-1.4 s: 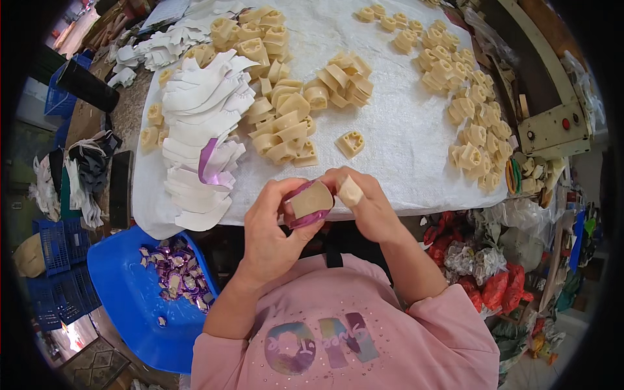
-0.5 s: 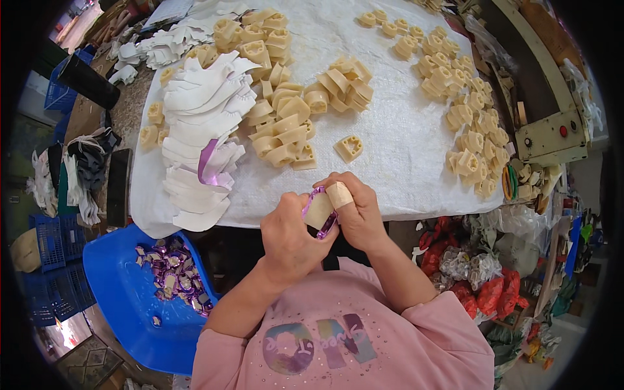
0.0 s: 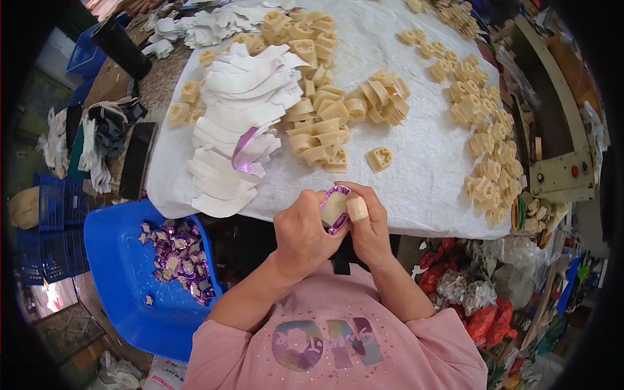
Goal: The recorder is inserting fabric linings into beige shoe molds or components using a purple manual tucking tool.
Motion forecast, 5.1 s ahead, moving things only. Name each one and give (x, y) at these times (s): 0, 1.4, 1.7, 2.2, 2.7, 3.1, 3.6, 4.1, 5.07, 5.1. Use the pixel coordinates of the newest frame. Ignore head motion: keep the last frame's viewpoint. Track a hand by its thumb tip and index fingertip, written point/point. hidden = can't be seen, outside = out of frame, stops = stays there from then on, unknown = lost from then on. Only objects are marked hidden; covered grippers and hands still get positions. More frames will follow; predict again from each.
beige plastic shoe heel: (378, 158) (378, 158) (378, 158) (378, 158) (378, 158) (378, 158) (391, 155) (388, 178) (340, 207) (340, 206)
curved purple and white fabric strip: (245, 153) (245, 153) (249, 151) (247, 157) (312, 169) (329, 204) (328, 181) (306, 186) (305, 199) (306, 198)
left hand: (348, 212)/(327, 199) (236, 183)/(224, 157) (235, 190)/(218, 163) (235, 193)/(219, 165) (235, 196)/(223, 169) (329, 211)/(341, 191) (317, 189)/(325, 167) (292, 186)/(311, 175) (304, 205)/(326, 182) (305, 206)/(326, 182)
right hand: (344, 202)/(338, 186) (287, 171)/(283, 159) (245, 169)/(247, 155) (247, 165)/(245, 144) (324, 167)/(333, 128) (352, 206)/(348, 180) (389, 163)/(385, 147) (389, 186)/(395, 163) (347, 202)/(354, 195) (347, 200)/(353, 194)

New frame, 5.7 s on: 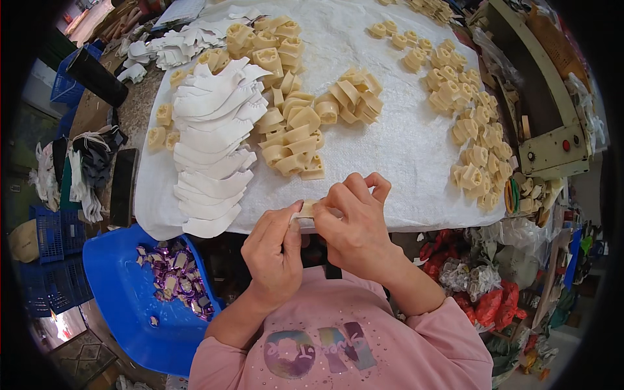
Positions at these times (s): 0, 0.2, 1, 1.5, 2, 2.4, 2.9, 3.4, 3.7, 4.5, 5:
beige plastic shoe heel: (309, 210) (309, 205) (320, 228) (302, 225) (327, 224) (314, 223) (330, 227) (322, 213) (331, 220) (320, 226) (328, 239)
curved purple and white fabric strip: (300, 219) (298, 214) (313, 233) (322, 201) (315, 229) (318, 226) (329, 223) (312, 216) (325, 221) (312, 217) (336, 254)
left hand: (293, 220)/(296, 205) (296, 222)/(301, 204) (316, 230)/(312, 231) (296, 230)/(294, 232) (318, 236)/(320, 231) (310, 234)/(304, 232) (323, 235)/(318, 231) (322, 218)/(317, 210) (326, 220)/(321, 213) (311, 226)/(319, 189) (318, 234)/(321, 190)
right hand: (331, 226)/(320, 220) (330, 216)/(318, 210) (324, 234)/(319, 225) (332, 219)/(323, 209) (348, 224)/(326, 218) (336, 215)/(325, 204) (322, 206)/(315, 192) (334, 217)/(331, 203) (332, 218)/(334, 210) (317, 242)/(318, 208) (312, 225)/(307, 227)

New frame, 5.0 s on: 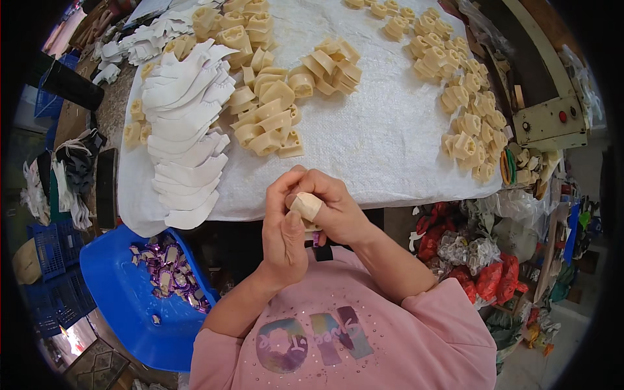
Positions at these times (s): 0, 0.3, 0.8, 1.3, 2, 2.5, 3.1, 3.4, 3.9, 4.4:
beige plastic shoe heel: (306, 219) (289, 203) (288, 196) (296, 201) (300, 206) (291, 202) (161, 250) hidden hidden hidden
curved purple and white fabric strip: (318, 235) (281, 189) (275, 194) (294, 215) (308, 218) (300, 215) (167, 251) hidden hidden hidden
curved purple and white fabric strip: hidden hidden hidden hidden hidden hidden hidden hidden (189, 175) (126, 197)
left hand: (292, 216)/(297, 167) (278, 197)/(272, 160) (248, 194)/(271, 149) (300, 214)/(291, 181) (319, 206)/(292, 184) (305, 196)/(275, 188) (169, 245)/(150, 243) (161, 256)/(143, 252) (227, 212)/(218, 199) (228, 216)/(220, 201)
right hand: (291, 205)/(287, 208) (306, 199)/(282, 182) (315, 179)/(297, 155) (309, 176)/(303, 182) (313, 183)/(299, 188) (301, 184)/(285, 180) (247, 168)/(225, 152) (237, 165)/(221, 152) (211, 189)/(198, 185) (161, 179)/(162, 150)

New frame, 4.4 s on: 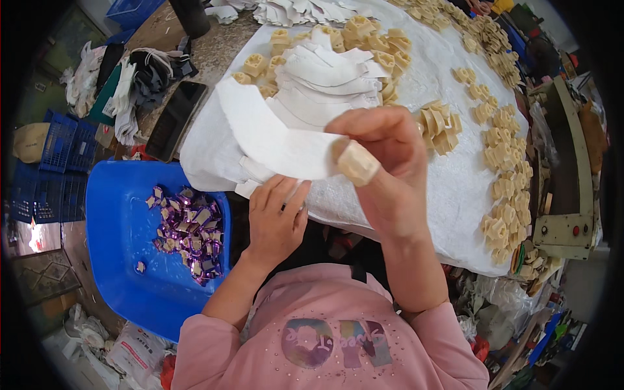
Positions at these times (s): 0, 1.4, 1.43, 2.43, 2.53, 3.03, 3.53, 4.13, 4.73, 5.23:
beige plastic shoe heel: hidden (384, 174) (385, 173) (408, 225) (406, 228) (397, 223) (389, 214) (390, 221) (382, 234) (375, 213)
curved purple and white fabric strip: (273, 143) (332, 182) (333, 182) (365, 197) (369, 201) (369, 209) (373, 210) (379, 223) (374, 234) (391, 195)
left hand: (300, 208)/(305, 192) (322, 179)/(343, 167) (321, 179)/(344, 168) (364, 198)/(383, 190) (371, 207)/(390, 198) (370, 215)/(383, 202) (372, 210)/(375, 205) (374, 225)/(382, 209) (386, 233)/(381, 232) (361, 222)/(373, 223)
right hand: (342, 153)/(349, 129) (381, 183)/(388, 169) (382, 183)/(390, 170) (400, 226)/(424, 215) (399, 225)/(423, 218) (396, 218)/(417, 213) (395, 231)/(396, 226) (388, 229)/(393, 222) (381, 244)/(385, 238) (392, 235)/(395, 220)

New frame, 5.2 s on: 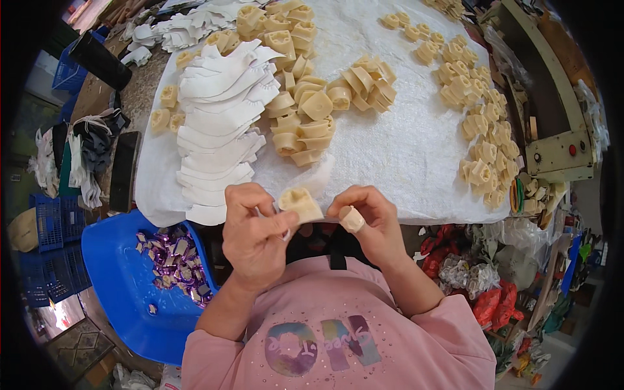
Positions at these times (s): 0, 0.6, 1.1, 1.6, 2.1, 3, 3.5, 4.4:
beige plastic shoe heel: (300, 206) (329, 213) (324, 217) (324, 213) (327, 201) (342, 197) (325, 221) (318, 214)
curved purple and white fabric strip: (314, 180) (314, 224) (328, 222) (328, 216) (312, 207) (327, 207) (319, 205) (309, 209)
left hand: (294, 217)/(296, 219) (323, 225)/(326, 225) (318, 224)/(306, 227) (318, 220)/(314, 217) (328, 208)/(323, 199) (326, 235)/(322, 200) (312, 211)/(314, 174) (308, 209)/(309, 176)
right hand: (337, 220)/(336, 203) (352, 211)/(333, 204) (336, 208)/(324, 191) (329, 206)/(320, 178) (341, 204)/(333, 191) (340, 216)/(341, 173) (330, 208)/(318, 192) (325, 219)/(307, 193)

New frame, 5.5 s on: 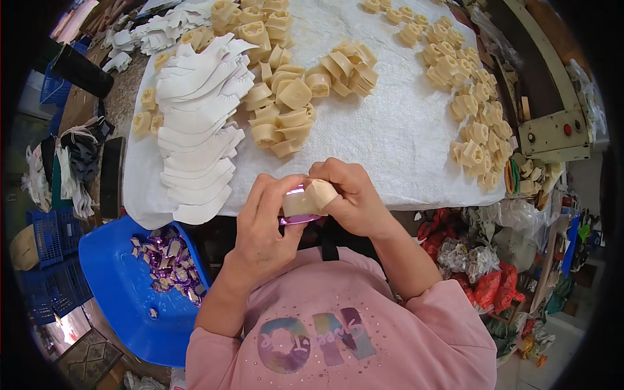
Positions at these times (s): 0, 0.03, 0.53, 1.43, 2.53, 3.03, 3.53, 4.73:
beige plastic shoe heel: (300, 204) (299, 203) (305, 204) (287, 205) hidden hidden hidden hidden
curved purple and white fabric strip: (299, 218) (298, 217) (313, 217) (297, 217) hidden hidden hidden hidden
curved purple and white fabric strip: hidden hidden hidden hidden hidden (187, 123) (179, 120) (251, 188)
left hand: (303, 213)/(301, 179) (304, 212)/(301, 179) (321, 206)/(296, 189) (306, 200)/(273, 192) (186, 177)/(169, 160) (203, 153)/(177, 134) (200, 155)/(176, 138) (257, 193)/(271, 177)
right hand: (309, 190)/(307, 191) (308, 190)/(305, 190) (313, 187)/(295, 181) (297, 192)/(285, 176) (209, 112)/(206, 108) (220, 122)/(206, 117) (212, 125)/(188, 116) (312, 146)/(293, 118)

